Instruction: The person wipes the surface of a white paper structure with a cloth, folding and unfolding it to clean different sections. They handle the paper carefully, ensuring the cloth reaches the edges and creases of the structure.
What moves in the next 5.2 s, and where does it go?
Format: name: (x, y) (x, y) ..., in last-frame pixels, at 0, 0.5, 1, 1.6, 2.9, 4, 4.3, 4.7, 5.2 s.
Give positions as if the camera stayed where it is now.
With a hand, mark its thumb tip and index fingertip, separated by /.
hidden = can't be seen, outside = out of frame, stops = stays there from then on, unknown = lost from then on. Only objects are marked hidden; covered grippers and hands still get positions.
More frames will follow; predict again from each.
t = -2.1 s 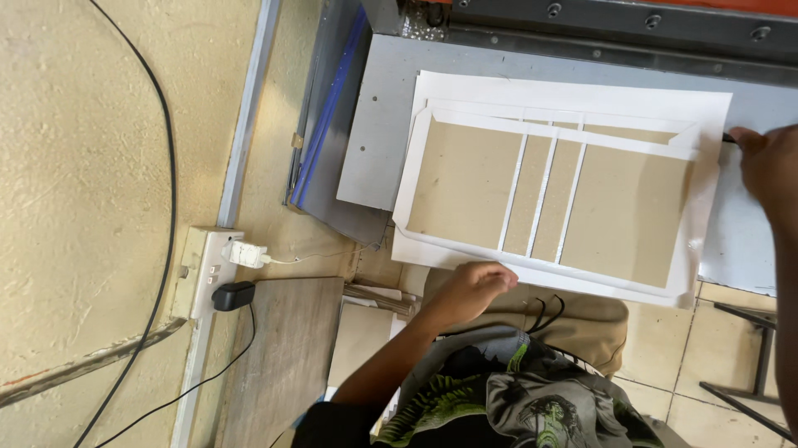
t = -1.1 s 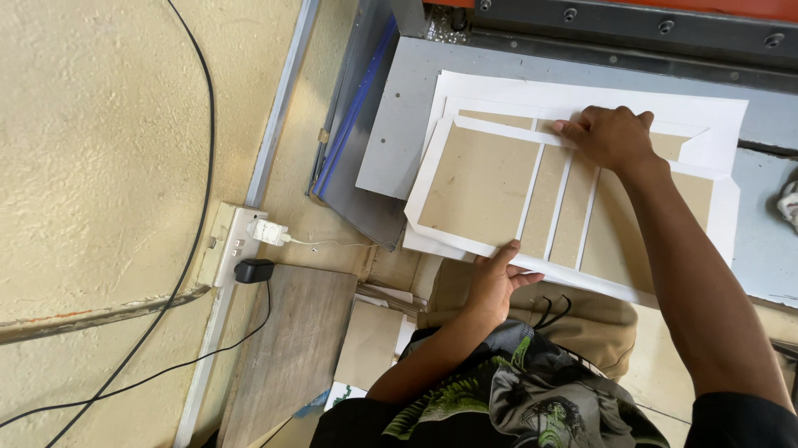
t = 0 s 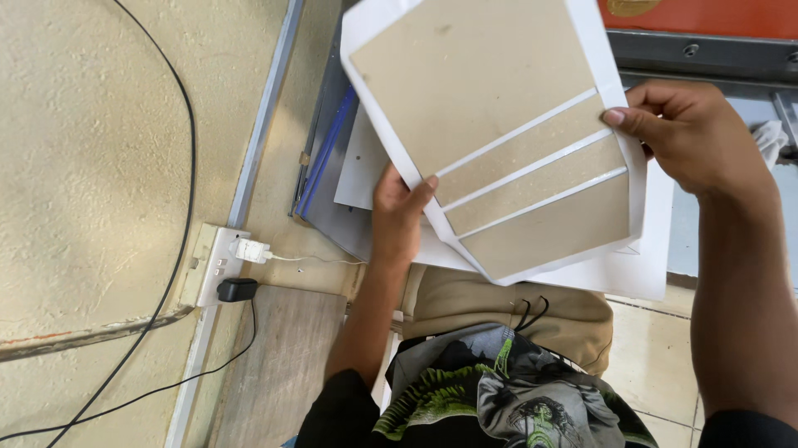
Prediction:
white paper cover with brown cardboard panels: (514, 139) (597, 139) (516, 196) (511, 201) (509, 193) (516, 184) (512, 185) (512, 180) (509, 179)
crumpled white cloth: (769, 142) (769, 142) (769, 142) (769, 142) (769, 142) (644, 115) (600, 106) (595, 116) (543, 95)
left hand: (438, 188)/(431, 156) (523, 106)/(547, 100) (538, 146)/(570, 137) (520, 144)/(543, 156) (571, 177)/(573, 154) (573, 179)/(582, 179) (582, 185)/(582, 165) (573, 176)/(560, 146) (559, 174)/(544, 157)
right hand: (607, 120)/(621, 140) (595, 244)/(599, 250) (544, 243)/(537, 233) (611, 182)/(615, 166) (598, 195)/(610, 170) (633, 171)/(618, 172) (595, 163)/(582, 162) (594, 177)/(589, 177) (558, 152)/(545, 155)

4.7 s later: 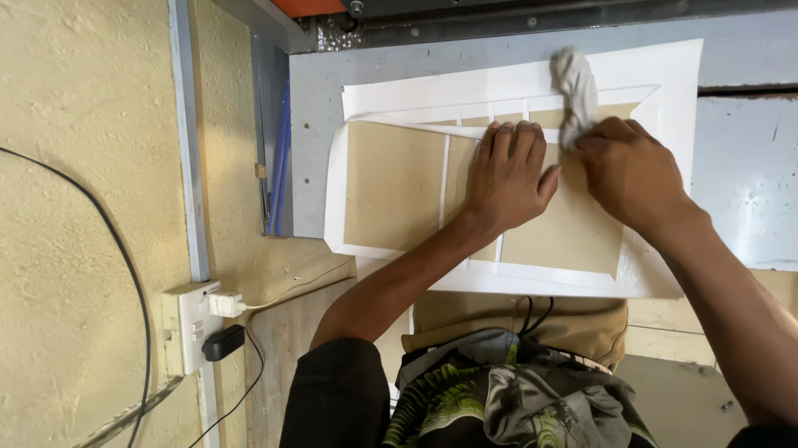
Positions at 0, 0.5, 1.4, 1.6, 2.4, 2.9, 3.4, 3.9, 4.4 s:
crumpled white cloth: (577, 98) (504, 81) (537, 89) (553, 77) (641, 82) (641, 75) (620, 83) (516, 97) (551, 98)
left hand: (559, 171)/(537, 136) (541, 171)/(520, 149) (476, 167)/(461, 136) (470, 168)/(461, 154) (486, 185)/(472, 134) (485, 188)/(482, 132) (479, 178)/(454, 140) (408, 155)/(394, 132) (359, 173)/(342, 154)
right hand: (588, 159)/(583, 156) (539, 131)/(524, 135) (567, 138)/(557, 138) (546, 139)/(540, 138) (663, 138)/(637, 141) (661, 133)/(635, 131) (620, 150)/(611, 141) (507, 165)/(528, 141) (534, 182)/(556, 137)

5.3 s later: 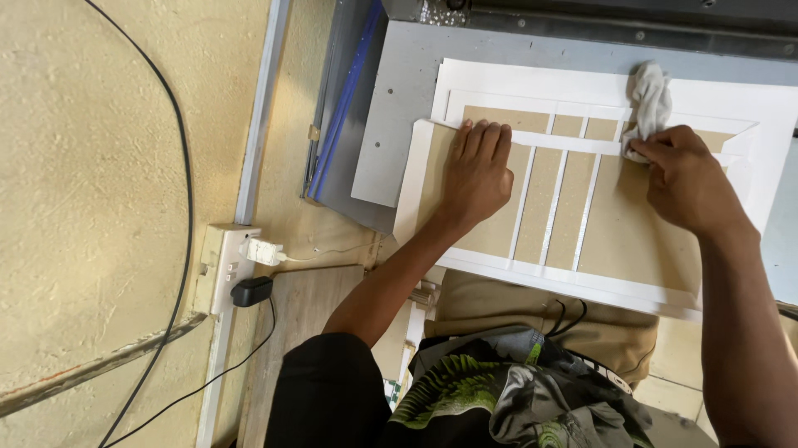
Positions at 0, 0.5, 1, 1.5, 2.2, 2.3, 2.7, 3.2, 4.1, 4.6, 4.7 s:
white paper cover with brown cardboard panels: (559, 209) (559, 206) (559, 207) (554, 207) (565, 202) (562, 204) (565, 203) (566, 206) (556, 234) (547, 264) (546, 264)
crumpled white cloth: (647, 107) (551, 74) (586, 84) (444, 66) (455, 68) (496, 78) outside outside stops
left hand: (499, 168)/(507, 136) (497, 166)/(491, 137) (471, 161)/(455, 135) (450, 166)/(455, 156) (455, 160)/(469, 157) (457, 157)/(467, 159) (456, 168)/(467, 165) (691, 204)/(707, 155) (767, 233)/(728, 219) (715, 243)/(678, 240) (711, 240)/(672, 237)
right hand: (663, 176)/(634, 148) (511, 127)/(504, 128) (565, 135)/(557, 139) (428, 129)/(430, 129) (455, 127)/(462, 135) (509, 133)/(509, 141) (773, 164)/(760, 171) (779, 177)/(779, 165) (775, 206)/(763, 208) (735, 244)/(729, 245) (725, 251)/(721, 245)

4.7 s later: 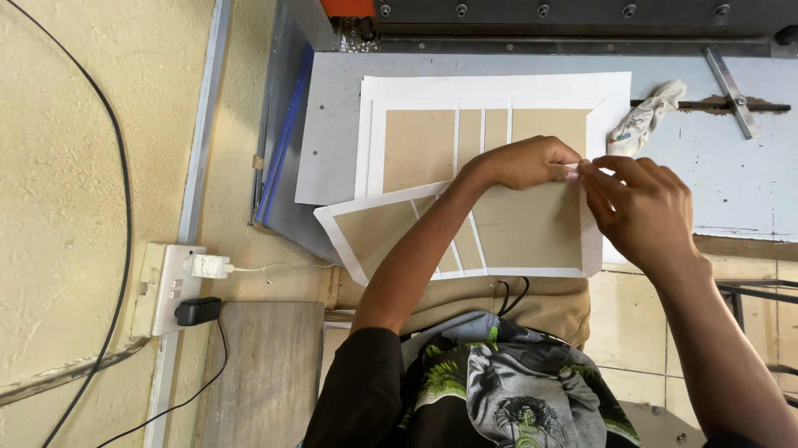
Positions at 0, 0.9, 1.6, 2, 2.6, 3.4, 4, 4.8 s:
left hand: (582, 180)/(554, 184) (563, 163)/(537, 157) (553, 136)/(544, 161) (550, 129)/(545, 155) (552, 132)/(549, 159) (546, 131)/(540, 157) (537, 133)/(543, 153) (515, 128)/(528, 129)
right hand: (590, 183)/(585, 178) (632, 204)/(613, 204) (605, 265)/(593, 274) (614, 266)/(591, 264) (615, 269)/(585, 273) (608, 262)/(585, 260) (615, 259)/(584, 249) (610, 231)/(576, 236)

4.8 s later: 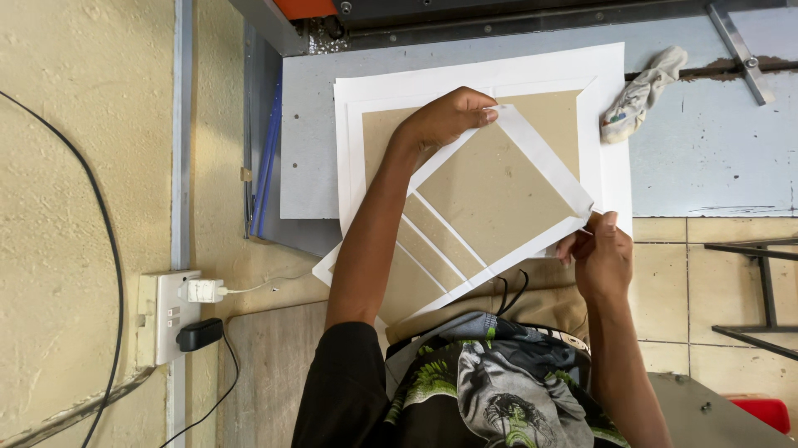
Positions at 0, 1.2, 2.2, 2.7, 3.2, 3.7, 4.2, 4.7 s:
white paper cover with brown cardboard panels: (458, 224) (439, 172) (437, 172) (441, 172) (434, 172) (439, 172) (442, 182) (443, 189)
crumpled white cloth: (640, 96) (640, 96) (640, 143) (618, 130) (619, 129) (660, 170) hidden hidden
left hand: (495, 119)/(511, 118) (530, 139)/(563, 117) (544, 147)/(551, 104) (515, 123)/(510, 86) (496, 111)/(499, 89) (461, 124)/(466, 104) (307, 199)/(294, 185) (322, 223)/(323, 225)
right hand: (606, 221)/(570, 228) (539, 188)/(566, 162) (577, 174)/(570, 173) (546, 117)/(538, 114) (564, 153)/(556, 160) (602, 194)/(594, 188) (624, 158)/(626, 156) (413, 216)/(414, 198)

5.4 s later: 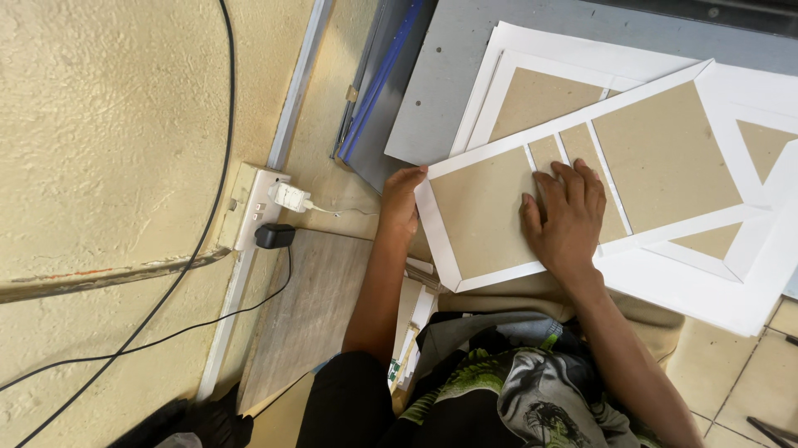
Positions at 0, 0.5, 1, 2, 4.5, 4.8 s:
white paper cover with brown cardboard panels: (576, 184) (575, 182) (578, 188) (573, 189) (627, 236) (598, 237)
left hand: (430, 179)/(428, 178) (425, 180)/(426, 182) (411, 166)/(428, 182) (464, 302)/(473, 299) (630, 43)/(644, 26) (615, 112)/(608, 106)
right hand: (530, 202)/(541, 183) (530, 202)/(540, 185) (534, 198)/(550, 179) (534, 198)/(552, 174) outside (740, 161)/(736, 172)

